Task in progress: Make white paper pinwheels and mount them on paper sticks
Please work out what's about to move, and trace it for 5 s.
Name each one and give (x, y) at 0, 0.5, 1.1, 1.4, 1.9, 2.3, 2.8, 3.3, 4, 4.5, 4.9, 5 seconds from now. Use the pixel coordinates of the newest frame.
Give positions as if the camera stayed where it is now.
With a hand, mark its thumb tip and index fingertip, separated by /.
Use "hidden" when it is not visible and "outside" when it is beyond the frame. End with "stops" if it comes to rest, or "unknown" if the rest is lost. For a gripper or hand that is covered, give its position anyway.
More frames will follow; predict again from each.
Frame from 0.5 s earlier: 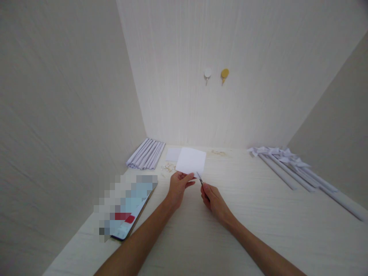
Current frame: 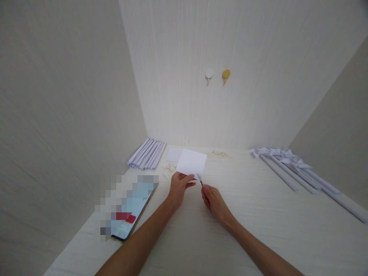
white paper square: (191, 163) (191, 162) (194, 165) (195, 166) (198, 167) (197, 168) (197, 169) (178, 157) (190, 161) stops
left hand: (195, 174)/(191, 173) (194, 171)/(192, 171) (196, 173)/(195, 171) (197, 174)/(196, 173) (199, 177)/(198, 175) (199, 177)/(198, 175) (189, 169)/(187, 171) (184, 166)/(182, 172) (197, 174)/(198, 175) stops

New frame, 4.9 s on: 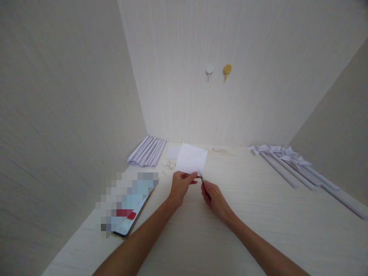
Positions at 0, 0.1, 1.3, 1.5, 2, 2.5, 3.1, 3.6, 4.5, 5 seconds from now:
white paper square: (191, 159) (191, 159) (194, 162) (195, 162) (197, 165) (198, 165) (187, 157) (189, 159) stops
left hand: (199, 173)/(199, 174) (199, 173)/(199, 173) (201, 176)/(201, 177) (201, 176)/(201, 178) (204, 179)/(203, 180) (205, 180)/(204, 181) (183, 163)/(176, 171) (194, 169)/(194, 170) (196, 170)/(196, 171) (196, 171)/(196, 172)

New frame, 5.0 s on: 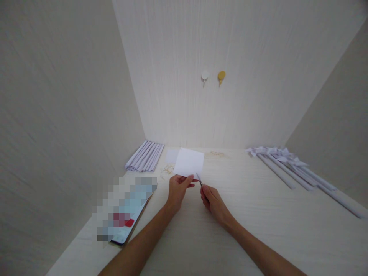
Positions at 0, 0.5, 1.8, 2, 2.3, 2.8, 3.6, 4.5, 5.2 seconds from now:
white paper square: (189, 163) (189, 164) (187, 164) (189, 166) (191, 167) (192, 168) (193, 170) (192, 169) (189, 173)
small thread snips: (202, 186) (201, 185) (200, 186) (200, 185) (200, 185) (202, 185) (202, 185) (211, 179) (208, 183)
right hand: (203, 184)/(204, 199) (202, 184)/(204, 199) (202, 185)/(205, 200) (202, 185)/(204, 200) (202, 184)/(204, 200) (202, 184)/(204, 199) (203, 184)/(204, 199) (204, 182)/(205, 187) (200, 187)/(200, 194)

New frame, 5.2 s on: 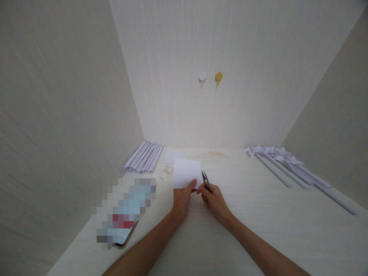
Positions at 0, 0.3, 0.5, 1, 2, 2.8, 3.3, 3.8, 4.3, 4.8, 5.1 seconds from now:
white paper square: (187, 173) (180, 169) (189, 171) (190, 171) (187, 171) (179, 169) (180, 170) (179, 169) (180, 169) (182, 170) (193, 172)
small thread snips: (206, 182) (210, 181) (211, 181) (211, 181) (209, 179) (196, 186) (196, 185) (196, 185) (197, 186) (208, 181) (210, 184)
right hand: (199, 187)/(199, 194) (199, 185)/(199, 188) (198, 187)/(199, 189) (197, 187)/(200, 189) (205, 180)/(201, 186) (198, 187)/(199, 202) (198, 187)/(199, 201) (198, 187)/(200, 202) (198, 186)/(201, 202) (198, 185)/(201, 190) (196, 187)/(204, 194)

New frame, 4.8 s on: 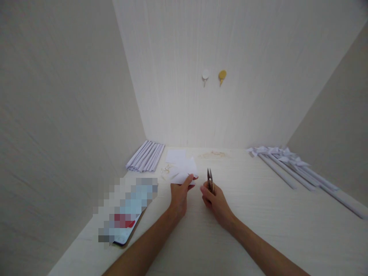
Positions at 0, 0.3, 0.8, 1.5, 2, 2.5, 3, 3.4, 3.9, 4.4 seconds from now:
white paper square: (184, 170) (195, 172) (199, 174) (192, 172) (193, 174) (194, 174) (194, 174) (192, 171) (180, 167) (181, 168)
small thread snips: (210, 182) (212, 185) (224, 179) (210, 184) (211, 184) (212, 184) (212, 183) (212, 181) (196, 186) (197, 186)
left hand: (194, 175)/(192, 173) (200, 179)/(198, 177) (201, 182)/(201, 181) (199, 179)/(197, 182) (200, 180)/(198, 183) (200, 180)/(198, 183) (202, 181)/(200, 181) (199, 178)/(197, 178) (189, 172)/(190, 173) (190, 172)/(191, 174)
right hand: (200, 185)/(204, 191) (199, 187)/(206, 194) (211, 179)/(215, 183) (197, 191)/(200, 193) (198, 190)/(203, 194) (197, 190)/(203, 192) (201, 184)/(209, 193) (209, 180)/(205, 189) (198, 189)/(198, 203) (199, 188)/(200, 204)

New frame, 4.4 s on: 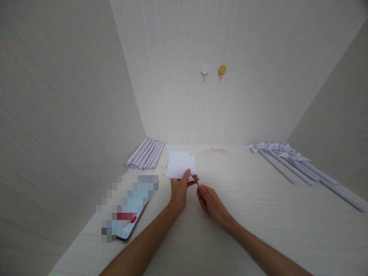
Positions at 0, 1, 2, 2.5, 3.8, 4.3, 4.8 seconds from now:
white paper square: (181, 165) (192, 169) (190, 170) (191, 170) (195, 173) (176, 165) (179, 166)
small thread snips: (197, 182) (210, 181) (209, 181) (211, 179) (213, 178) (201, 181) (197, 182)
left hand: (191, 169)/(191, 170) (200, 174)/(195, 167) (199, 176)/(194, 169) (200, 177)/(196, 178) (201, 178)/(200, 180) (186, 167)/(186, 168) (190, 169)/(191, 172)
right hand: (199, 184)/(200, 200) (199, 182)/(202, 187) (199, 186)/(201, 188) (198, 185)/(203, 188) (201, 182)/(208, 188) (201, 182)/(200, 193) (197, 185)/(201, 198)

